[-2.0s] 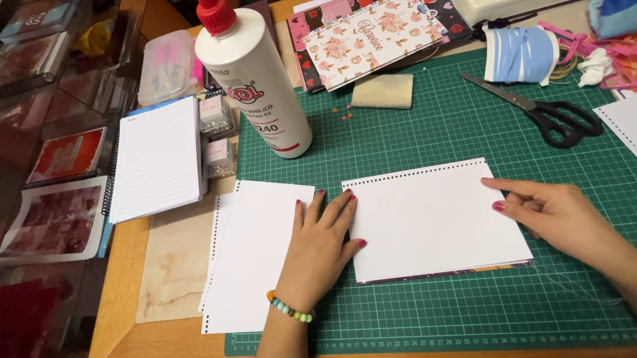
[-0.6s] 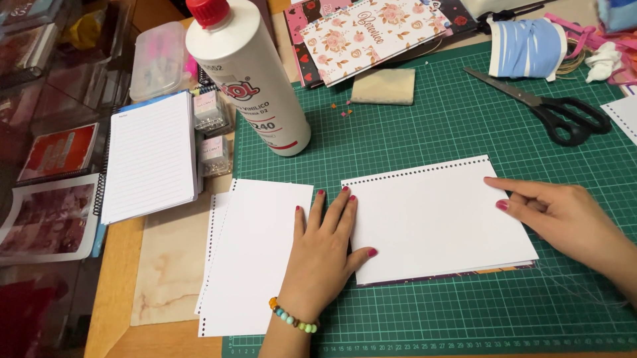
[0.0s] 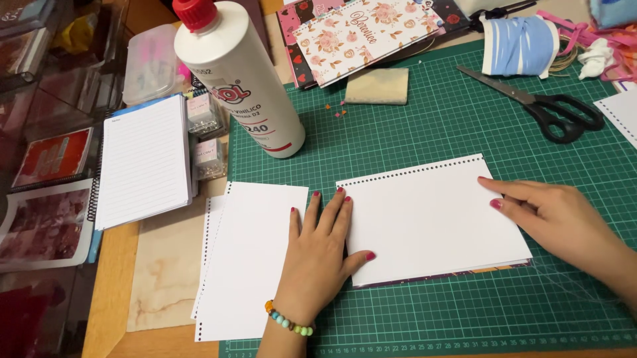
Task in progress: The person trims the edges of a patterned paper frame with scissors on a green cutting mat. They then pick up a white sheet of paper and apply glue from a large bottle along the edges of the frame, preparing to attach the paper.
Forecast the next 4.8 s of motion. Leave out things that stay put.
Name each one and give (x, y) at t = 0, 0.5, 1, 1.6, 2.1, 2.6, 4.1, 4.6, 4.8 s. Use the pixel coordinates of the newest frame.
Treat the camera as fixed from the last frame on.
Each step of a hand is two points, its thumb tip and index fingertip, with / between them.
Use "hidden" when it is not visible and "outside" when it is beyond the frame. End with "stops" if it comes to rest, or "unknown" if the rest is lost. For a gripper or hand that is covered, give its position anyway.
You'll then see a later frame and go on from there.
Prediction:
left hand: (374, 255)/(348, 200) (375, 256)/(347, 200) (365, 268)/(347, 199) (371, 274)/(348, 202) (400, 242)/(361, 193) (372, 263)/(348, 194) (376, 263)/(349, 193) (378, 254)/(353, 188) (373, 244)/(362, 187)
right hand: (502, 207)/(483, 179) (498, 211)/(483, 188) (507, 242)/(476, 177) (504, 253)/(472, 174) (504, 255)/(473, 177) (510, 255)/(474, 172) (509, 256)/(474, 169) (488, 224)/(468, 157) (488, 223)/(467, 160)

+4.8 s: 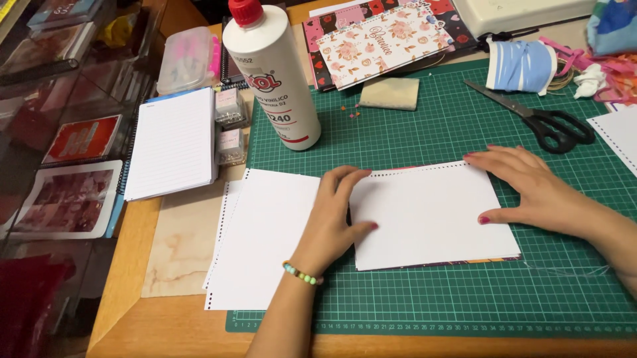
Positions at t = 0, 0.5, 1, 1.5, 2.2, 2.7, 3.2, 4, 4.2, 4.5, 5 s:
white hole-punched paper sheet: (432, 215) (422, 181) (419, 115) (394, 147) stops
large white glue bottle with red nozzle: (275, 81) (275, 81) (275, 81) (275, 81) (318, 65) (406, 70) outside (405, 71) (419, 67) (447, 16) (391, 40)
left hand: (374, 227)/(368, 174) (346, 187)/(318, 153) (346, 192)/(346, 169) (340, 188)/(342, 176) (336, 191)/(346, 187) (338, 189)/(346, 186) (340, 188)/(349, 182) (348, 172)/(335, 134) (349, 164)/(329, 121) (336, 156)/(326, 108) (404, 157)/(346, 94)
right hand: (482, 221)/(465, 161) (488, 166)/(482, 150) (477, 106)/(481, 93) (334, 113)/(306, 120) (287, 100)/(261, 96) (388, 119)/(427, 26) outside (401, 81)/outside (378, 94)/(401, 5) outside (354, 104)/(393, 4)

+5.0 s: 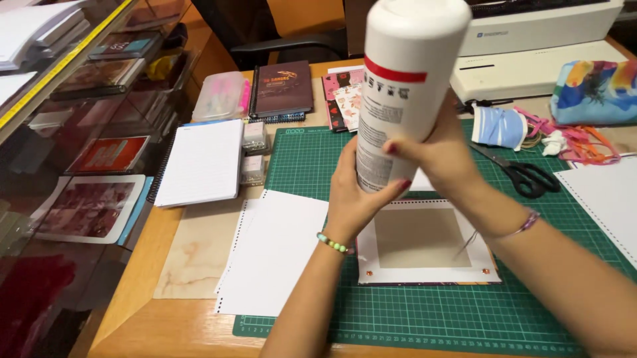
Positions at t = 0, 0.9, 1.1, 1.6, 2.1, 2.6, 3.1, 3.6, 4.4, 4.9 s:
large white glue bottle with red nozzle: (405, 99) (389, 97) (388, 96) (381, 101) (379, 100) (380, 106) (393, 98) (393, 108) (384, 107) (391, 101)
left hand: (410, 186)/(366, 134) (382, 140)/(357, 119) (385, 142)/(358, 114) (381, 139)/(358, 103) (380, 137)/(358, 105) (380, 138)/(360, 107) (375, 151)/(358, 118) (379, 168)/(354, 133) (378, 168)/(351, 135) (375, 165)/(352, 132)
right hand: (377, 140)/(408, 77) (365, 117)/(386, 88) (361, 116)/(382, 84) (374, 101)/(384, 66) (373, 98)/(385, 65) (368, 106)/(383, 72) (379, 98)/(397, 83) (377, 104)/(396, 87) (371, 106)/(389, 86) (373, 112)/(392, 90)

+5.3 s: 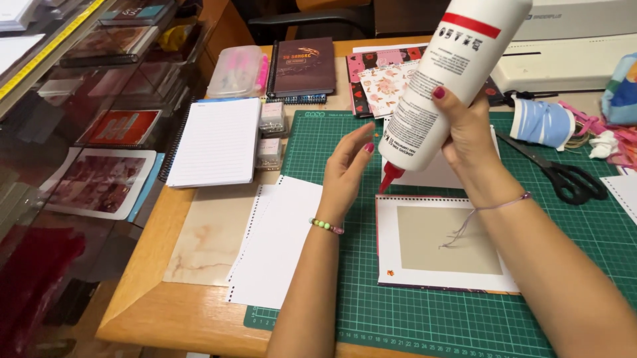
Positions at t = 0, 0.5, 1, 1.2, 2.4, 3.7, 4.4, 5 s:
large white glue bottle with red nozzle: (446, 80) (438, 87) (450, 92) (451, 95) (487, 99) (546, 100) (583, 105) (601, 106)
left hand: (370, 148)/(370, 125) (352, 163)/(353, 152) (385, 219)/(354, 154) (389, 222)/(354, 159) (389, 222)/(352, 162) unknown
right hand: (427, 81)/(446, 68) (416, 88)/(444, 72) (430, 90)/(462, 77) (430, 91)/(464, 77) (466, 94)/(500, 83) (527, 105)/(560, 84) (560, 109)/(598, 90) (575, 112)/(610, 93)

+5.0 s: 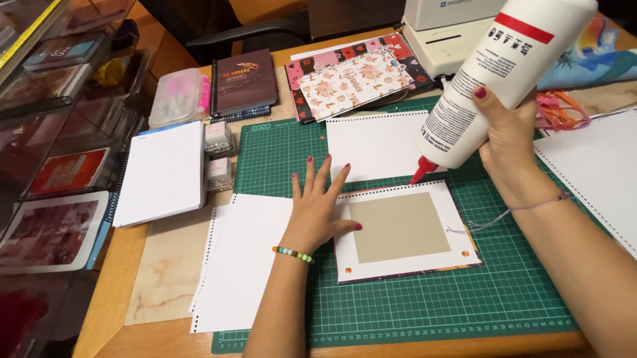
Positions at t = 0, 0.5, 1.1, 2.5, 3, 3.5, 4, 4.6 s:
large white glue bottle with red nozzle: (498, 80) (511, 79) (525, 75) (417, 99) (383, 108) (382, 105) (373, 99) (384, 100)
left hand: (360, 229)/(348, 167) (359, 230)/(344, 168) (359, 230)/(343, 167) (348, 230)/(312, 164) (343, 231)/(306, 166) stops
right hand: (476, 89)/(505, 66) (491, 87)/(516, 68) (509, 83)/(539, 62) (402, 101)/(422, 88) (365, 107)/(390, 95) (366, 99)/(389, 93) (353, 95)/(379, 86) (363, 95)/(389, 84)

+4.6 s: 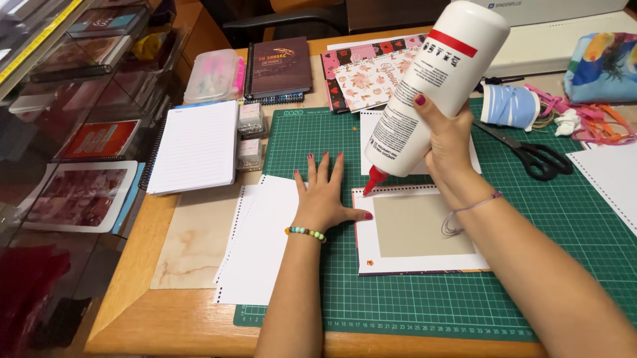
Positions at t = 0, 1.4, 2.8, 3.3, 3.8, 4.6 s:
large white glue bottle with red nozzle: (432, 93) (461, 95) (518, 95) (548, 97) (574, 96) (585, 78)
left hand: (370, 222)/(340, 155) (430, 141)/(405, 117) (478, 141)/(457, 121) (504, 141)/(481, 121) (526, 143)/(501, 121) (536, 141)/(512, 117)
right hand: (413, 86)/(438, 78) (439, 87)/(464, 80) (495, 89)/(530, 80) (520, 90)/(558, 81) (548, 88)/(583, 82) (548, 81)/(601, 63)

